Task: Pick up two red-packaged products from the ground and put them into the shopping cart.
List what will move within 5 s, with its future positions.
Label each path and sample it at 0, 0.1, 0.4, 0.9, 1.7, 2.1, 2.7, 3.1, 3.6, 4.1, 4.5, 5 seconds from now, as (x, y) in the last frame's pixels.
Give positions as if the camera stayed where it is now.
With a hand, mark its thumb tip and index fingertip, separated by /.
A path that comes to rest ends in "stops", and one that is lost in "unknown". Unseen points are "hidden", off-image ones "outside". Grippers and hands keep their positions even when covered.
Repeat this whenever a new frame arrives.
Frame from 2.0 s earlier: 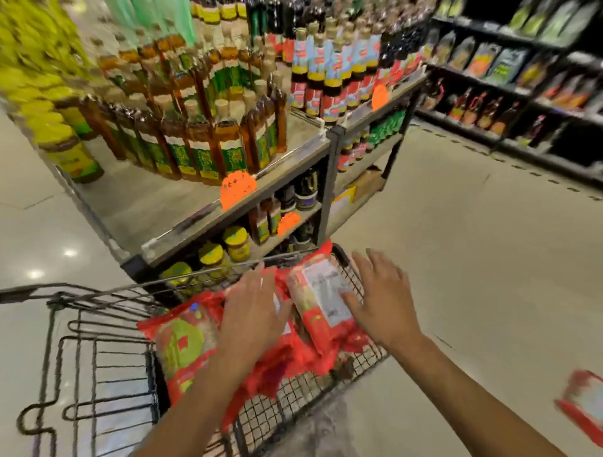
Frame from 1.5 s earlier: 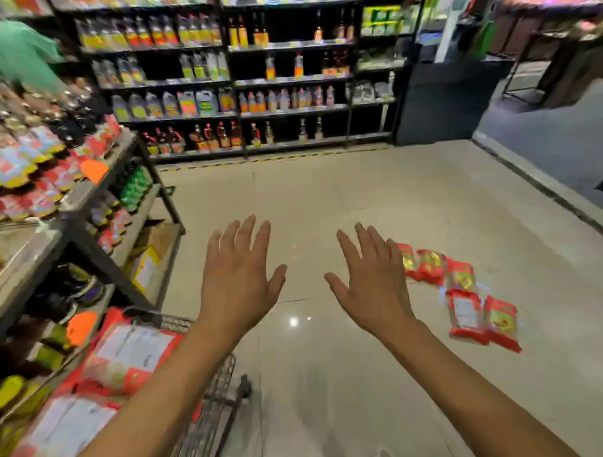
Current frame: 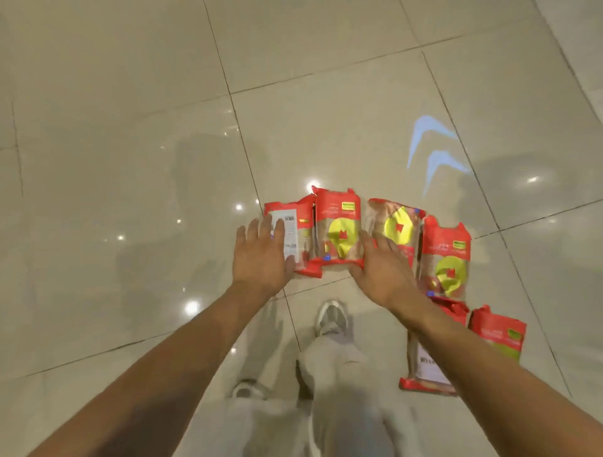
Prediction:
red package with white label: (290, 236) (290, 236) (288, 240) (180, 200) hidden hidden hidden hidden hidden hidden hidden hidden
red package with gold circle: (337, 227) (337, 227) (336, 229) (302, 170) hidden hidden hidden hidden hidden hidden hidden hidden
left hand: (293, 256)/(278, 221) (290, 253)/(275, 228) (292, 243)/(276, 244) (181, 221)/(147, 219) unknown
right hand: (346, 261)/(362, 231) (339, 247)/(357, 228) (334, 239)/(351, 227) (302, 200)/(342, 150) unknown

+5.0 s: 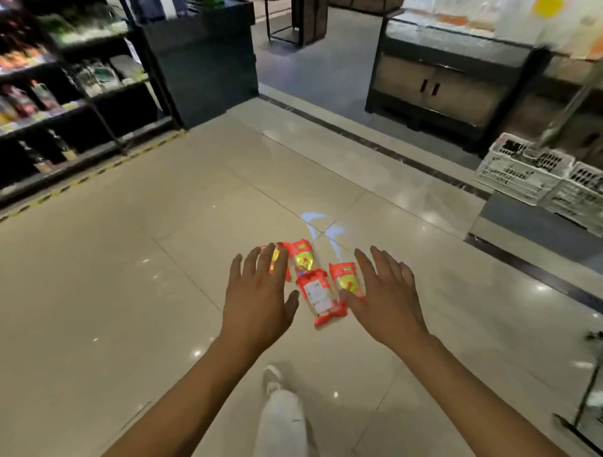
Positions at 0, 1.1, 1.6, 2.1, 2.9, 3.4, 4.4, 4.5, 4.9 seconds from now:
red package with white label: (319, 297) (322, 294) (295, 226) (119, 160) hidden hidden hidden hidden hidden
red package with gold circle: (347, 282) (344, 281) (334, 221) (215, 132) hidden hidden hidden hidden hidden
left hand: (295, 295)/(280, 255) (319, 295)/(317, 294) (296, 228)/(282, 227) (116, 167)/(70, 171) unknown
right hand: (343, 288)/(359, 256) (345, 285)/(351, 282) (336, 226)/(349, 218) (223, 147)/(238, 129) unknown

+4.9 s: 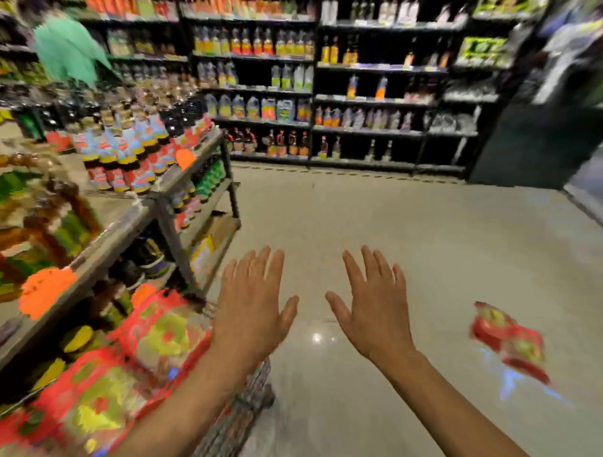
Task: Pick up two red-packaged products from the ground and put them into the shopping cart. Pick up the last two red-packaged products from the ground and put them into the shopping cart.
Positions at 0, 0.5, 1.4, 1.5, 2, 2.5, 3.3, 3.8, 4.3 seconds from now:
red package with gold circle: (492, 325) (492, 325) (492, 325) (492, 325) (489, 319) (516, 274) (546, 205) (402, 415) (126, 400)
red package with gold circle: (525, 351) (525, 351) (525, 351) (525, 351) (519, 343) (555, 289) (519, 200) (380, 305) (197, 309)
left hand: (295, 300)/(275, 260) outside (573, 273)/(565, 260) (554, 285)/(545, 274) (493, 321)/(479, 318) (520, 278)/(505, 273) (571, 218)/(527, 224) (446, 430)/outside (138, 409)/(91, 448)
right hand: (330, 288)/(348, 253) outside (599, 287)/outside (579, 301)/(588, 299) (523, 342)/(532, 348) (561, 293)/(574, 292) (557, 220)/(537, 197) (443, 330)/(387, 295) (217, 322)/(218, 293)

